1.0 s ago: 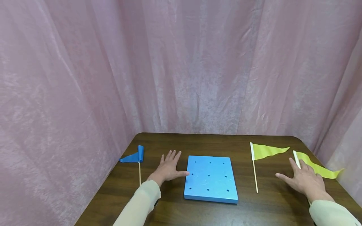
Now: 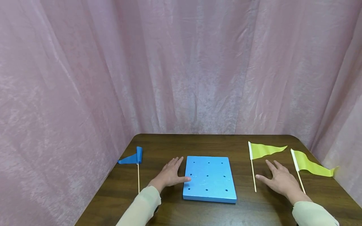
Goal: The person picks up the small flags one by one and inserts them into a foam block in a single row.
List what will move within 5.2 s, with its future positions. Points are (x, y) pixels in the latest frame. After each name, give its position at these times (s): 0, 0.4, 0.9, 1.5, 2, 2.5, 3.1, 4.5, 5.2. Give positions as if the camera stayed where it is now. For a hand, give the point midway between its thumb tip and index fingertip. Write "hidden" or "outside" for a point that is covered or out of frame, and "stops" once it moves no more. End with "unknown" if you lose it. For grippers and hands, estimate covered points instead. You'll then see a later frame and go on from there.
left hand: (185, 167) (183, 167) (178, 165) (168, 163) (156, 161) (144, 162) (137, 169) (137, 177) (138, 177)
right hand: (260, 167) (246, 168) (236, 170) (229, 172) (226, 173) (225, 175) (226, 178) stops

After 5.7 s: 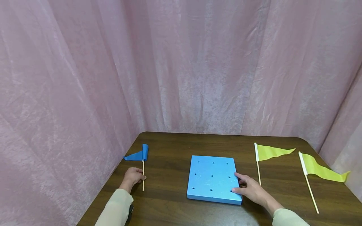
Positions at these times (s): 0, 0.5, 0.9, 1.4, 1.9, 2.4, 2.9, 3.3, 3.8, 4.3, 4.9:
blue pennant flag on a stick: (144, 157) (144, 156) (146, 156) (146, 155) (154, 149) (157, 138) (168, 131) (175, 130) (183, 131) (186, 133) (186, 138)
left hand: (143, 175) (142, 175) (141, 174) (140, 173) (148, 166) (157, 158) (168, 156) (174, 155) (179, 156) (184, 158) (187, 163)

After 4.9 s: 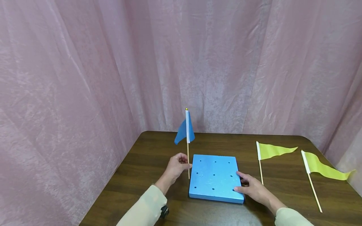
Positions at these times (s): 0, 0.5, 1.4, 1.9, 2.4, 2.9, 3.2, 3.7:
blue pennant flag on a stick: (188, 137) (190, 142) (192, 149) (194, 154) stops
left hand: (189, 162) (192, 168) (194, 173) (195, 178) (195, 178) (192, 176) (191, 177) (190, 183)

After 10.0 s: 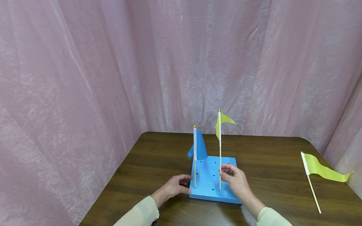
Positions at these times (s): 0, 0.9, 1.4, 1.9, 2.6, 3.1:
yellow pennant flag on a stick: (220, 138) (215, 145) (214, 148) (214, 153) (212, 149) (212, 149)
right hand: (218, 169) (212, 174) (210, 175) (210, 179) (212, 177) (217, 174)

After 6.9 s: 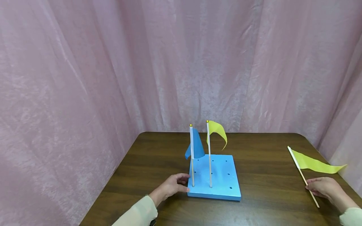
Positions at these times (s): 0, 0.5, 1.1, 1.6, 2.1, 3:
yellow pennant flag on a stick: hidden hidden (274, 147) (261, 139) (248, 137) (236, 143)

